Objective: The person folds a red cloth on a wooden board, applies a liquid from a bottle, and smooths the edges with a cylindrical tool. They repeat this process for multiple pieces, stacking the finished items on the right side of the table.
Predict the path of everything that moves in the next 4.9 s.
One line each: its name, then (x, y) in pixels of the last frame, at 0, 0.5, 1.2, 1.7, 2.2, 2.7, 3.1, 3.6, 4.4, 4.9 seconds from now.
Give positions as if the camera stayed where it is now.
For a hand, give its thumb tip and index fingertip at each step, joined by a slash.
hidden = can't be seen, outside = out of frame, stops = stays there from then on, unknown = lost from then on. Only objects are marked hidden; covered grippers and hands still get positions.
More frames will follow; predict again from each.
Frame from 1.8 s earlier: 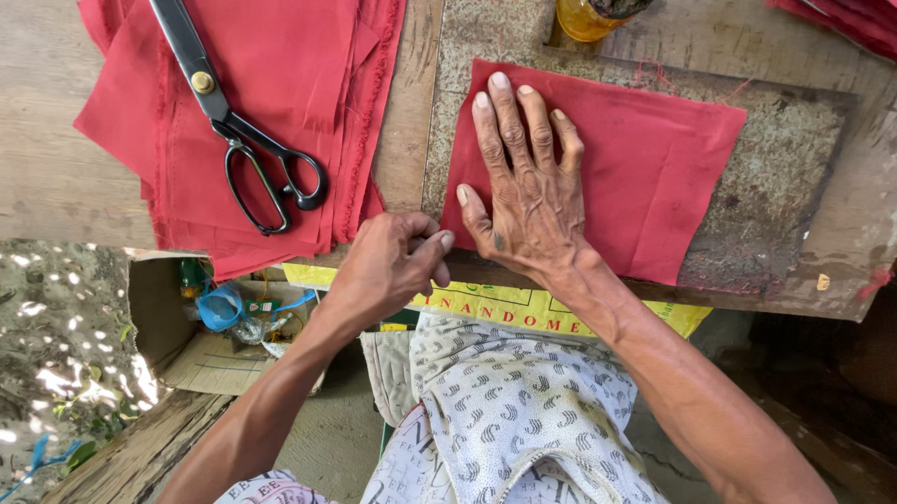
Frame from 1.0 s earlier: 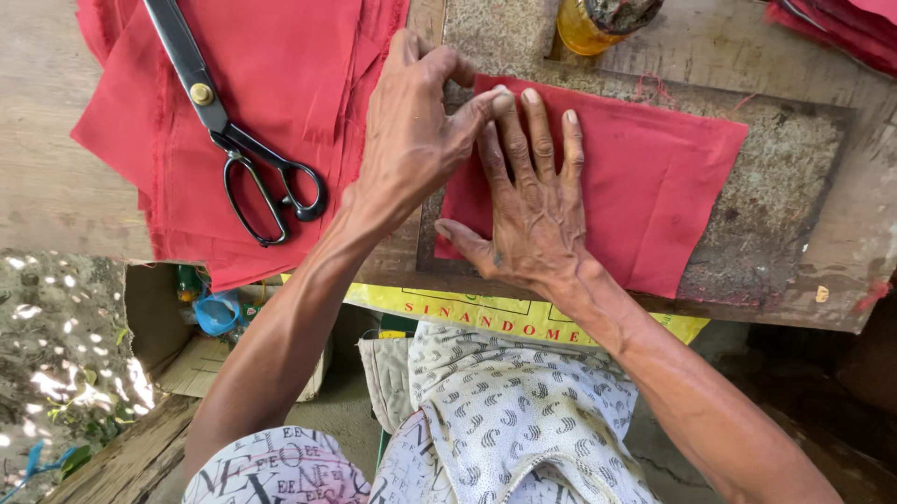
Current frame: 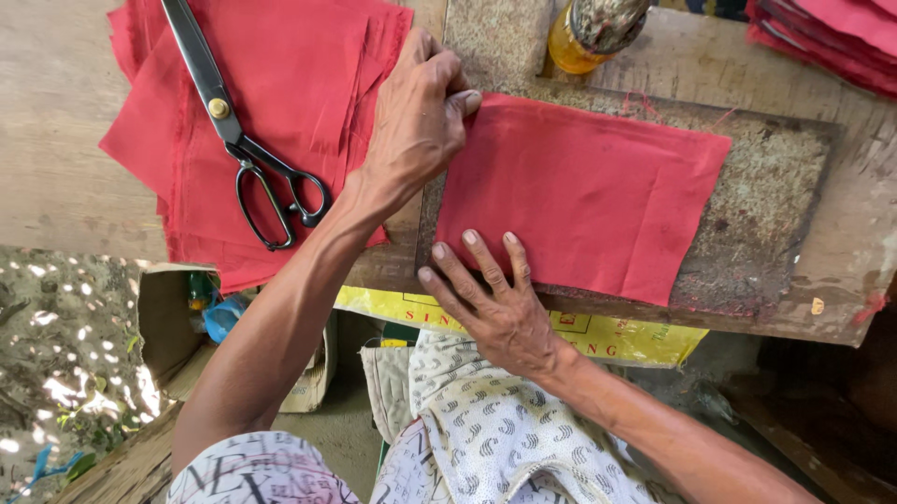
left hand: (472, 91)/(459, 88) (554, 191)/(558, 113) (580, 224)/(582, 135) (570, 218)/(588, 151) (576, 218)/(594, 153) (563, 291)/(610, 195) (604, 252)/(627, 186) (635, 245)/(645, 197) (658, 261)/(686, 183) (662, 291)/(695, 174)
right hand: (468, 303)/(429, 270) (514, 318)/(500, 297) (700, 248)/(740, 202) (654, 280)/(729, 205) (663, 284)/(737, 214) (656, 285)/(723, 220) (659, 286)/(728, 222) (660, 287)/(730, 223) (664, 288)/(732, 221) (668, 286)/(736, 221)

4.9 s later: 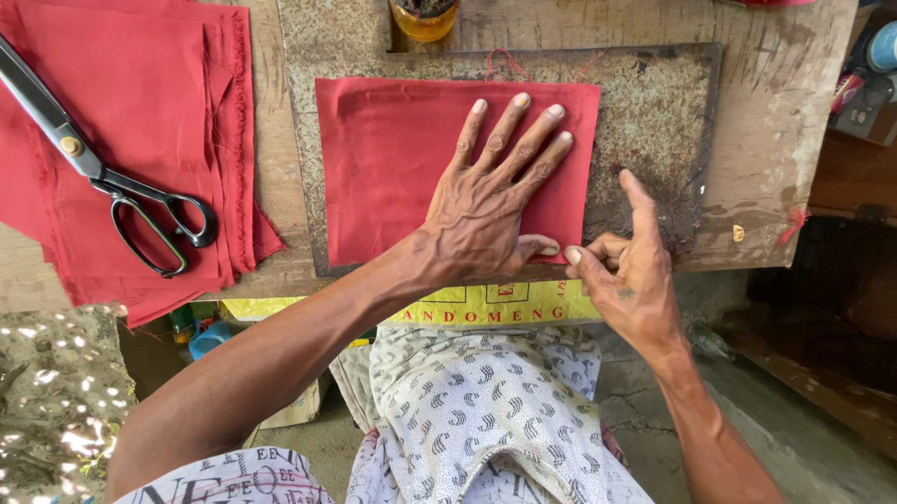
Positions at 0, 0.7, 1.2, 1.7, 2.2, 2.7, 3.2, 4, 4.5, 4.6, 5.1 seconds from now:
red rectangular cloth panel: (455, 172) (453, 171) (454, 174) (454, 174) (454, 174) (441, 171) (428, 149) (411, 149) (414, 154) stops
small amber jar with crusted top: (425, 15) (425, 15) (425, 15) (363, 110) (310, 192) (310, 162) (250, 88) (542, 201) (556, 234) (525, 170) (529, 206)
left hand: (563, 259)/(566, 132) (546, 259)/(570, 122) (487, 84)/outside unknown
right hand: (574, 251)/(627, 171) (571, 215)/(658, 119) (558, 243)/(584, 110) (549, 238)/(593, 95) (548, 243)/(568, 97) (544, 234)/(554, 108) (534, 225)/(549, 102) (533, 121)/(542, 90) (537, 129)/(547, 96) (540, 131)/(550, 100) (538, 139)/(548, 97)

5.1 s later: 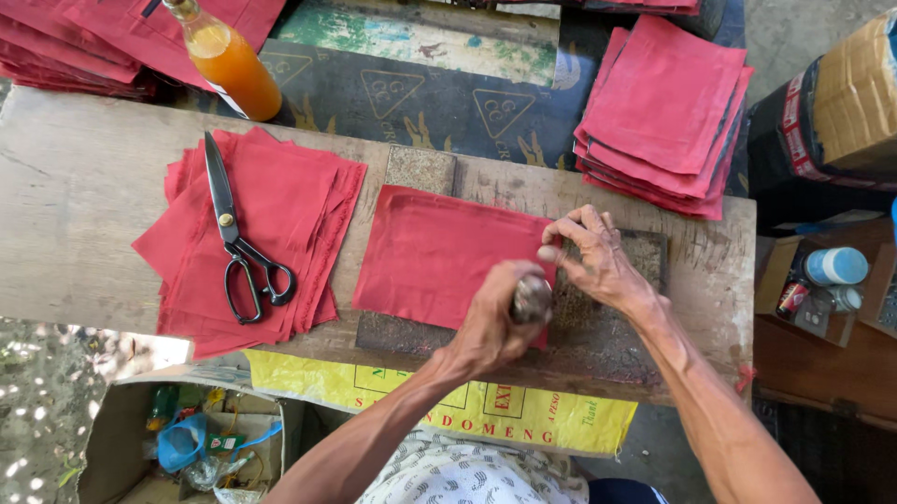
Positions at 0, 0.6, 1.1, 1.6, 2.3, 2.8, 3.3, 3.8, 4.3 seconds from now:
red rectangular cloth panel: (455, 266) (452, 273) (460, 272) (459, 277) (484, 266) (487, 271) (486, 276) (481, 294) (478, 304)
small amber jar with crusted top: (530, 301) (497, 319) (452, 307) (492, 314) (428, 288) (408, 344) (401, 321) (394, 238) (393, 238)
left hand: (538, 339)/(547, 294) (504, 310)/(503, 276) (465, 312)/(456, 269) (500, 335)/(497, 287) (442, 317)/(426, 271) (434, 335)/(423, 294) (421, 344)/(406, 304) (422, 263)/(397, 221) (413, 262)/(394, 219)
right hand: (539, 267)/(546, 241) (532, 291)/(542, 242) (536, 289)/(545, 240) (534, 290)/(539, 240) (465, 267)/(447, 245) (452, 277)/(434, 235) (439, 269)/(437, 225) (437, 285)/(426, 242) (459, 303)/(463, 255)

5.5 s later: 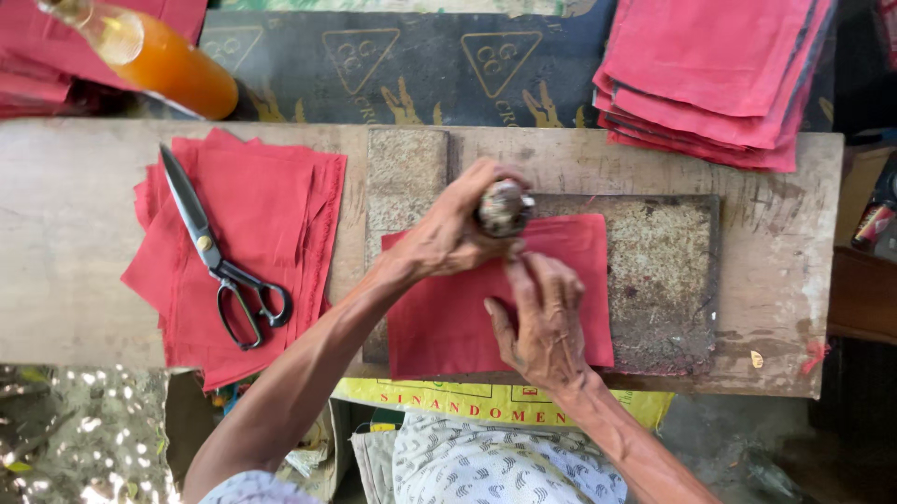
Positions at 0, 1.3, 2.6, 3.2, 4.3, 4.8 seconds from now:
red rectangular cloth panel: (498, 298) (486, 298) (483, 313) (486, 305) (475, 306) (485, 282)
small amber jar with crusted top: (502, 210) (606, 287) (578, 211) (405, 222) (378, 257) (410, 292)
left hand: (519, 253)/(528, 191) (599, 293)/(636, 255) (566, 248)/(589, 201) (418, 271)/(407, 214) (393, 299)/(367, 250) (420, 353)/(410, 307)
right hand: (488, 301)/(509, 258) (455, 341)/(442, 302) (451, 328)/(454, 279) (452, 300)/(456, 247) (455, 257)/(443, 230) (460, 235)/(450, 208)

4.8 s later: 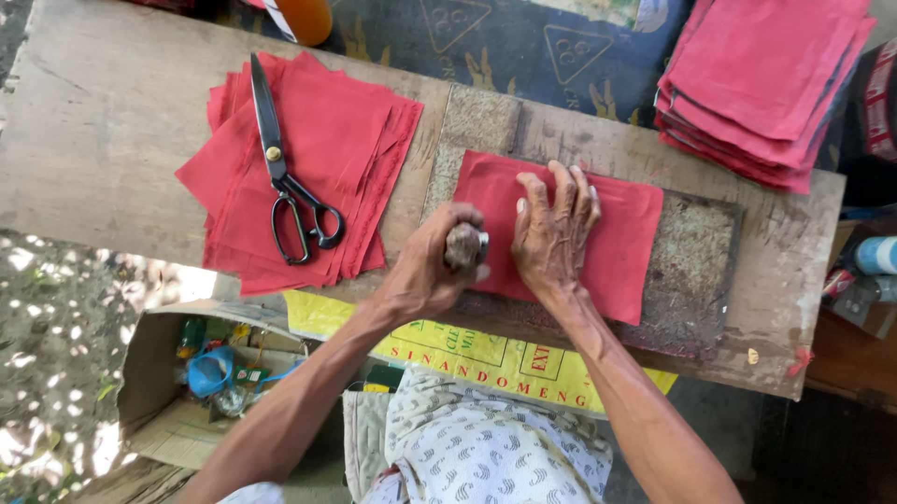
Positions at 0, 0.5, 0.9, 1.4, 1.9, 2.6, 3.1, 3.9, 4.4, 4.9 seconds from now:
red rectangular cloth panel: (554, 237) (563, 241) (558, 242) (558, 242) (558, 242) (852, 7) (788, 85) (798, 71) stops
small amber jar with crusted top: (464, 249) (499, 260) (530, 312) (624, 329) (500, 100) (424, 3) stops
left hand: (478, 295)/(481, 248) (506, 302)/(523, 261) (530, 321)/(559, 276) (607, 351)/(655, 327) (523, 133)/(498, 53) outside (749, 107)/(713, 40) (308, 157)/(309, 171) (331, 189)/(331, 182) (340, 173)/(338, 157)
right hand: (523, 205)/(523, 177) (534, 209)/(532, 180) (607, 230)/(605, 200) (635, 218)/(626, 180) (600, 218)/(605, 183) (873, 93)/outside (869, 113)/(869, 106) (600, 223)/(594, 207) (514, 214)/(506, 195) (542, 211)/(540, 181)

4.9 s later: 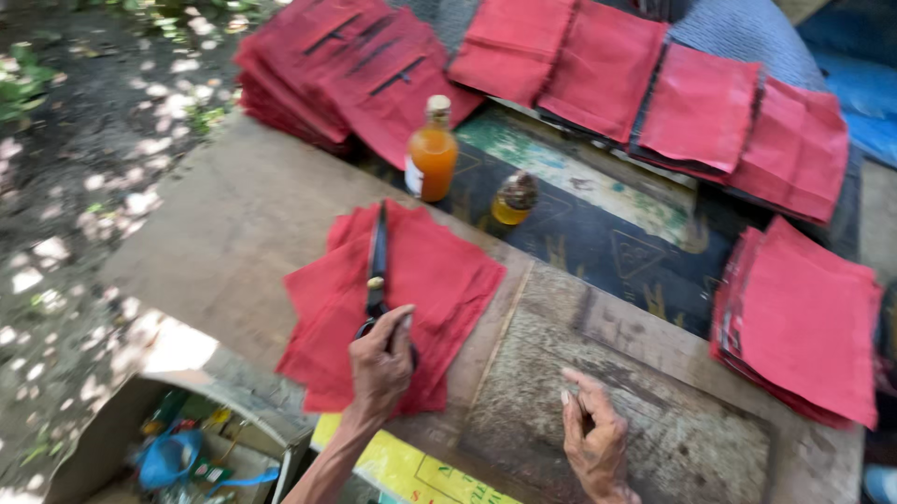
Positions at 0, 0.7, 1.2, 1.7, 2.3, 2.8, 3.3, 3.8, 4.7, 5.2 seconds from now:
small amber jar with crusted top: (514, 200) (514, 200) (485, 191) (448, 181) stops
stack of red and black cloth panels: (792, 150) (792, 150) (817, 144) outside (603, 251) stops
seamed red cloth panel with black backing: (792, 146) (792, 146) (821, 139) outside (609, 248) (609, 248) (613, 249) (610, 250) (624, 225) (563, 439)
left hand: (400, 320)/(402, 306) (522, 212)/(505, 162) (548, 190)/(519, 150) (509, 185)/(479, 146) (578, 290)/(594, 271) (617, 308)/(612, 302) (628, 318)/(616, 297) (625, 307)/(610, 304) (612, 317)/(614, 319) (567, 396)/(567, 382)
right hand: (569, 388)/(569, 358) (848, 180)/(879, 184) (836, 179)/(848, 175) outside (658, 324)/(648, 307) (645, 331)/(657, 314) (642, 330)/(654, 311) (639, 329)/(660, 310) (625, 328)/(635, 298) (631, 454)/(647, 407)

